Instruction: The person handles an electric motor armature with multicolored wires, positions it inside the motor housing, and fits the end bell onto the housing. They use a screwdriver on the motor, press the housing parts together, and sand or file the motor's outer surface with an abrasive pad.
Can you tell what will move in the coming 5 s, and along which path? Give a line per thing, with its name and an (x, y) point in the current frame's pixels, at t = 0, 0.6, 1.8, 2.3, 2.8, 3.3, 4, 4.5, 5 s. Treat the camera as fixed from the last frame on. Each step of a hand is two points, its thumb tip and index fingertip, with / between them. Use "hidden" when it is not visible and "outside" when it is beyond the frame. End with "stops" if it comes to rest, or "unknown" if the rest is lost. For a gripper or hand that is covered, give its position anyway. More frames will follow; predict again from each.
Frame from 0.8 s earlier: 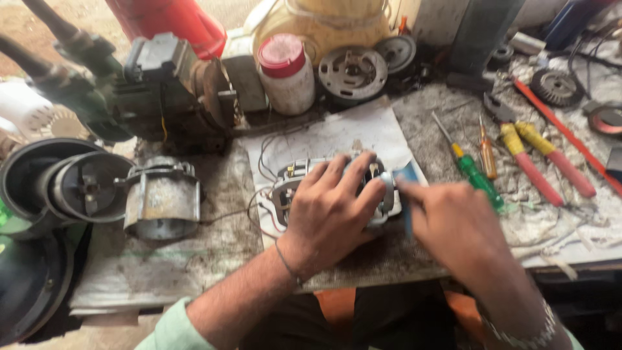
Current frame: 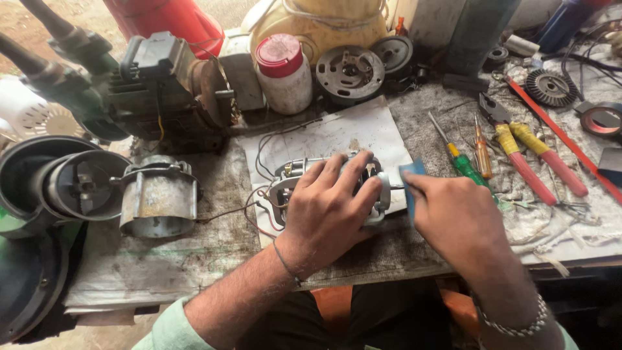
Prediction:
blue abrasive pad: (415, 192) (413, 195) (403, 195) (413, 189) (402, 194) (402, 193) (404, 190) (407, 188) (400, 196)
left hand: (376, 230)/(374, 184) (375, 227)/(370, 176) (368, 215)/(371, 174) (371, 226)/(374, 177) (372, 225)/(373, 175) (371, 224)/(373, 165) (370, 213)/(371, 177) (368, 222)/(370, 178) (370, 222)/(371, 182)
right hand: (412, 204)/(404, 194) (408, 198)/(403, 181) (402, 202)/(393, 184) (406, 199)/(398, 185) (402, 197)/(393, 182) (399, 197)/(395, 182) (402, 194)/(395, 179) (403, 196)/(394, 180) (399, 198)/(390, 182)

